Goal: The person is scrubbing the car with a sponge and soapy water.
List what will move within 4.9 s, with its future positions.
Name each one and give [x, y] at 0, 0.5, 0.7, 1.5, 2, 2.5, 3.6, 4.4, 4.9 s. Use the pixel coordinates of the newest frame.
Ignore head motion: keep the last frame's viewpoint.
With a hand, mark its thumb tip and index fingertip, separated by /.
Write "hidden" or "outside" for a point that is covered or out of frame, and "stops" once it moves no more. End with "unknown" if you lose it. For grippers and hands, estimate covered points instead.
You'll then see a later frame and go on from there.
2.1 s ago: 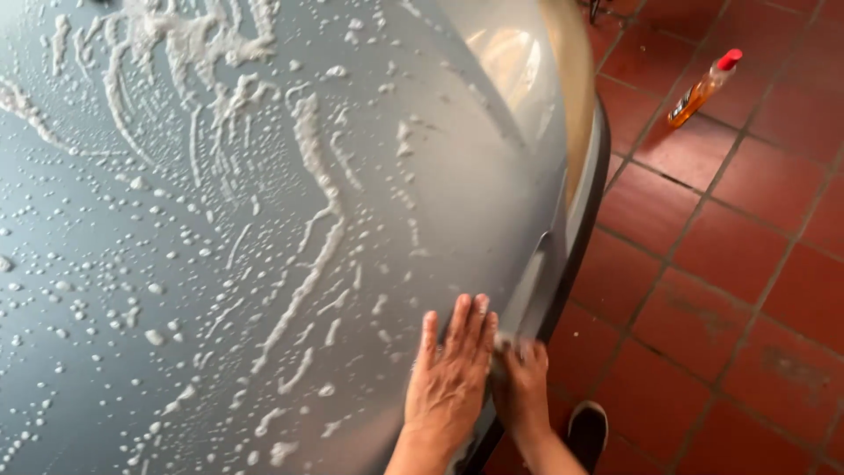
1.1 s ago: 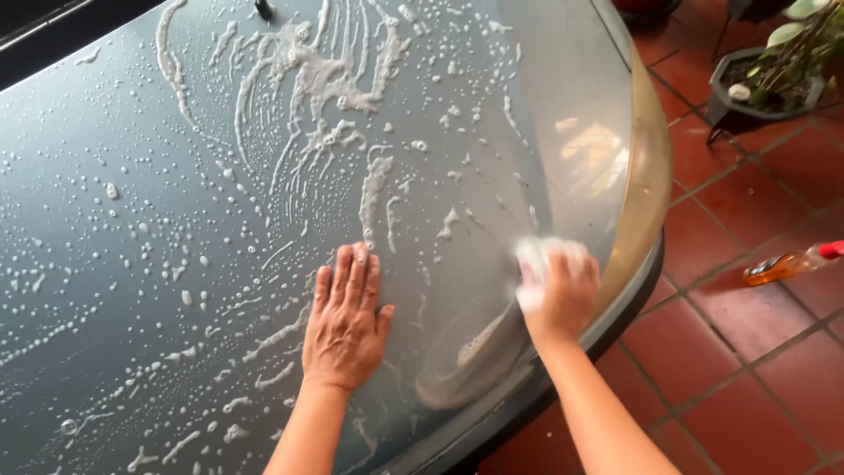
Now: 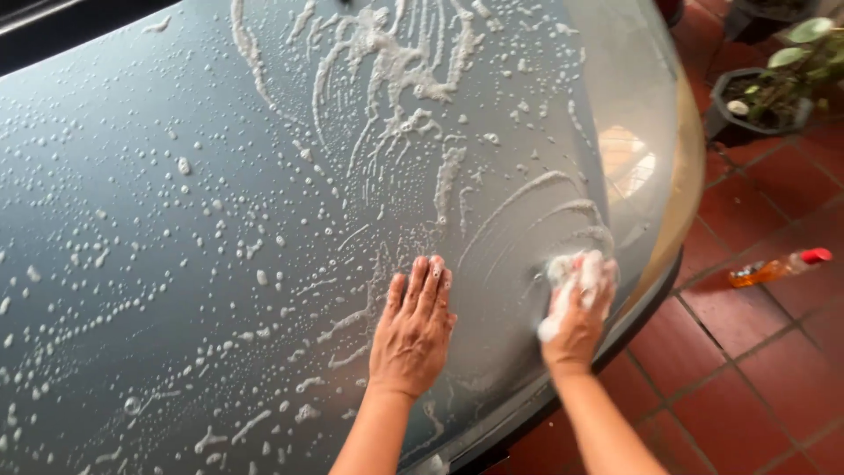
white soapy sponge: [574, 284] [537, 349] [584, 315] [561, 330] [560, 337] [573, 330] [515, 263] [617, 114] outside
left hand: [450, 313]/[444, 268] [452, 316]/[447, 270] [453, 319]/[449, 274] [455, 317]/[451, 272] [453, 316]/[452, 271] [456, 315]/[454, 271] [477, 301]/[449, 243] [604, 201]/[568, 141] [603, 56]/[568, 22]
right hand: [557, 302]/[578, 273] [551, 345]/[562, 314] [573, 328]/[586, 303] [555, 345]/[562, 308] [561, 338]/[569, 318] [563, 337]/[576, 327] [513, 276]/[513, 245] [608, 137]/[618, 104] outside

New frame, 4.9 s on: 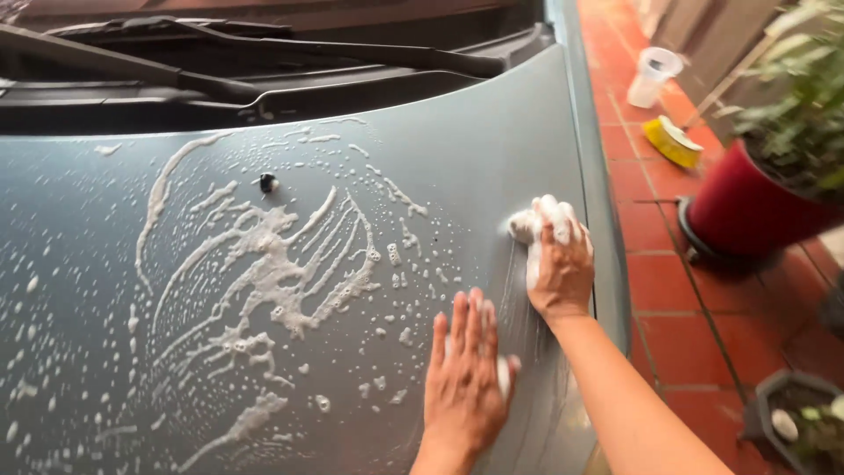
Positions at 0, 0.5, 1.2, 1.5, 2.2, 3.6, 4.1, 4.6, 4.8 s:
white soapy sponge: [545, 227] [536, 208] [443, 105] [463, 128] [333, 117] [526, 55] [527, 115] [513, 205] [464, 122]
left hand: [510, 359]/[482, 305] [543, 346]/[491, 298] [495, 226]/[423, 202] [482, 212]/[406, 195] [453, 207]/[374, 206] [517, 233]/[463, 208] [522, 253]/[474, 228] [510, 268]/[452, 260] [515, 232]/[458, 215]
right hand: [535, 251]/[534, 218] [539, 240]/[528, 219] [449, 125]/[428, 109] [458, 146]/[438, 136] [342, 133]/[332, 137] [524, 82]/[517, 69] [535, 144]/[515, 127] [525, 223]/[500, 208] [475, 147]/[453, 124]

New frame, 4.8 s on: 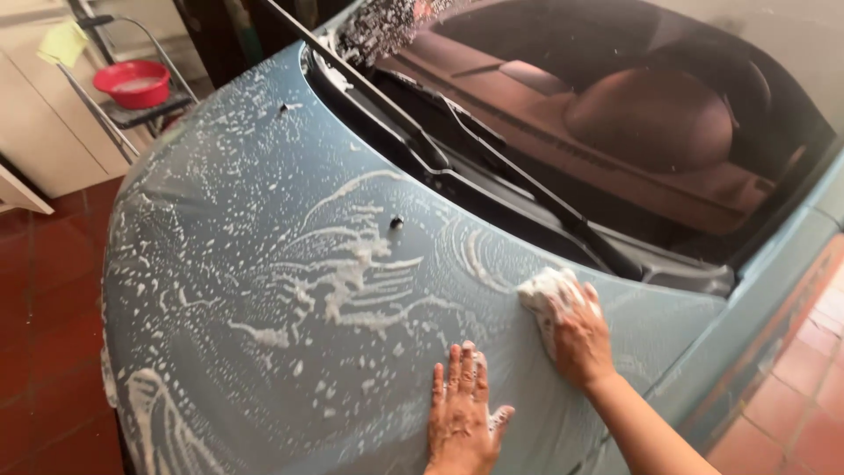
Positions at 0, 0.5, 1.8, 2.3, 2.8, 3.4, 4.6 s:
white soapy sponge: [553, 296] [556, 197] [543, 204] [550, 200] [543, 195] [567, 196] [465, 430]
black windshield wiper: [508, 161] [500, 153] [496, 166] [483, 157] [455, 120] [408, 96] hidden
left hand: [510, 408]/[476, 352] [553, 267]/[507, 234] [503, 198]/[493, 196] [512, 172]/[504, 174] [515, 154]/[507, 156] [530, 180]/[515, 180] outside/[369, 473]
right hand: [545, 320]/[542, 290] [546, 199]/[553, 190] [541, 203]/[543, 210] [546, 194]/[531, 200] [546, 198]/[527, 194] [568, 205]/[550, 190] [464, 437]/[436, 420]

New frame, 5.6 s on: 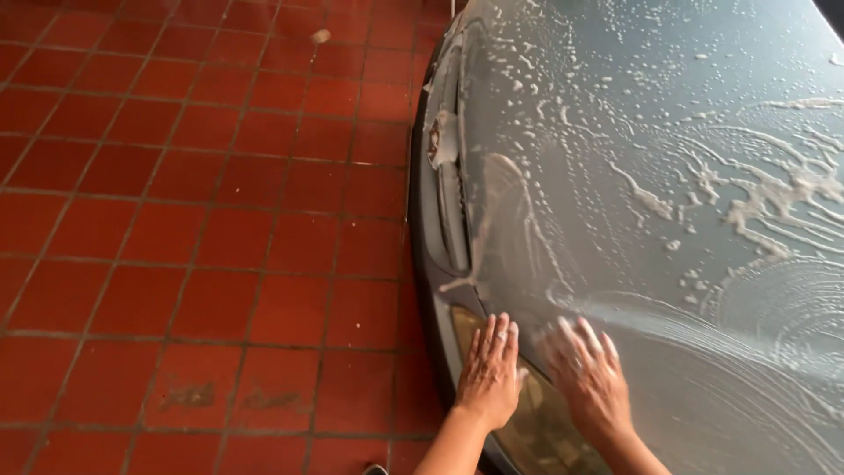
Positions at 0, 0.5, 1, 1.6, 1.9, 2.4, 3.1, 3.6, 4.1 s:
white soapy sponge: [564, 348] [473, 257] [459, 211] [462, 107] [471, 49] outside outside outside outside
left hand: [526, 369]/[511, 321] [456, 303]/[448, 266] [438, 223]/[435, 204] [460, 132]/[457, 113] [454, 88]/[457, 74] [488, 5]/outside outside outside outside
right hand: [560, 357]/[553, 326] [466, 273]/[456, 252] [457, 222]/[453, 201] [455, 125]/[450, 106] [468, 62]/[462, 51] outside outside outside outside

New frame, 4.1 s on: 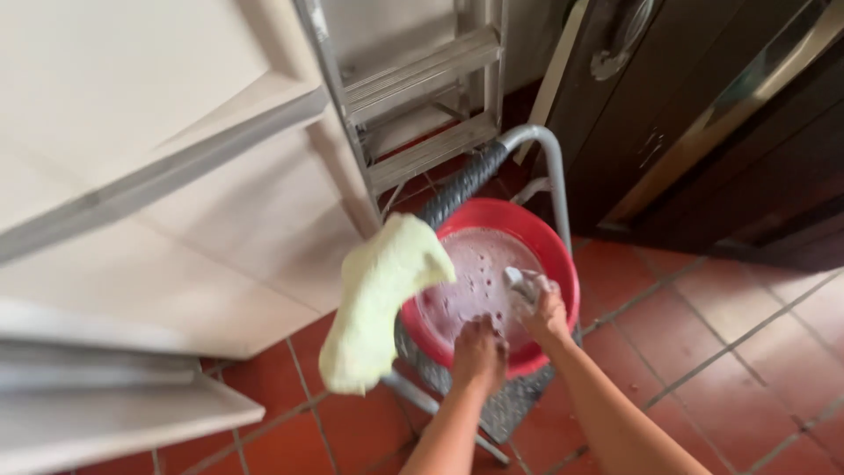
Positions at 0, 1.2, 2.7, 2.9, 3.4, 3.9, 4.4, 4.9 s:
white soapy sponge: [525, 288] [456, 317] hidden hidden hidden hidden hidden hidden
left hand: [501, 341]/[488, 317] [446, 306]/[435, 305] unknown
right hand: [514, 295]/[522, 272] [455, 306]/[478, 296] unknown

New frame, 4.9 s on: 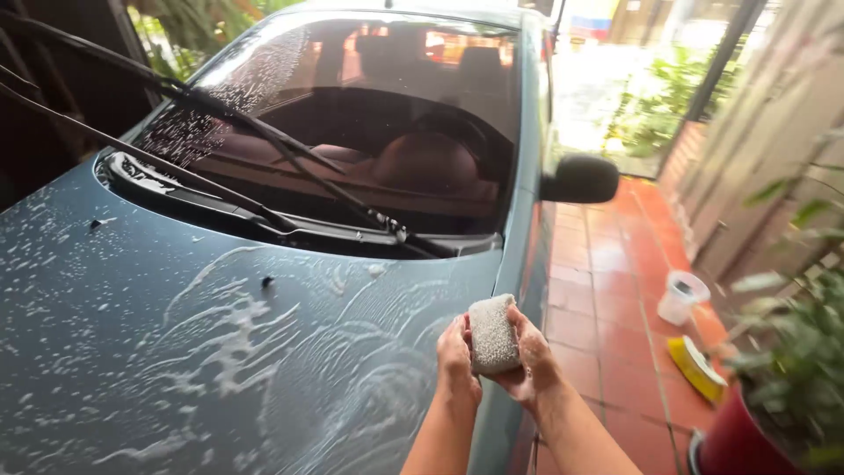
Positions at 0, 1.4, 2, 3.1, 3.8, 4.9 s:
white soapy sponge: [493, 334] [423, 101] [460, 55] [337, 147] [304, 209] [351, 235]
left hand: [459, 320]/[478, 314] [433, 155]/[402, 150] [400, 174]/[367, 172] [378, 207]/[351, 217] [392, 213]/[364, 230] [397, 208]/[373, 224]
right hand: [512, 309]/[479, 314] [425, 107]/[425, 103] [455, 59]/[458, 47] [347, 153]/[345, 152] [320, 208]/[313, 213] [370, 238]/[346, 238]

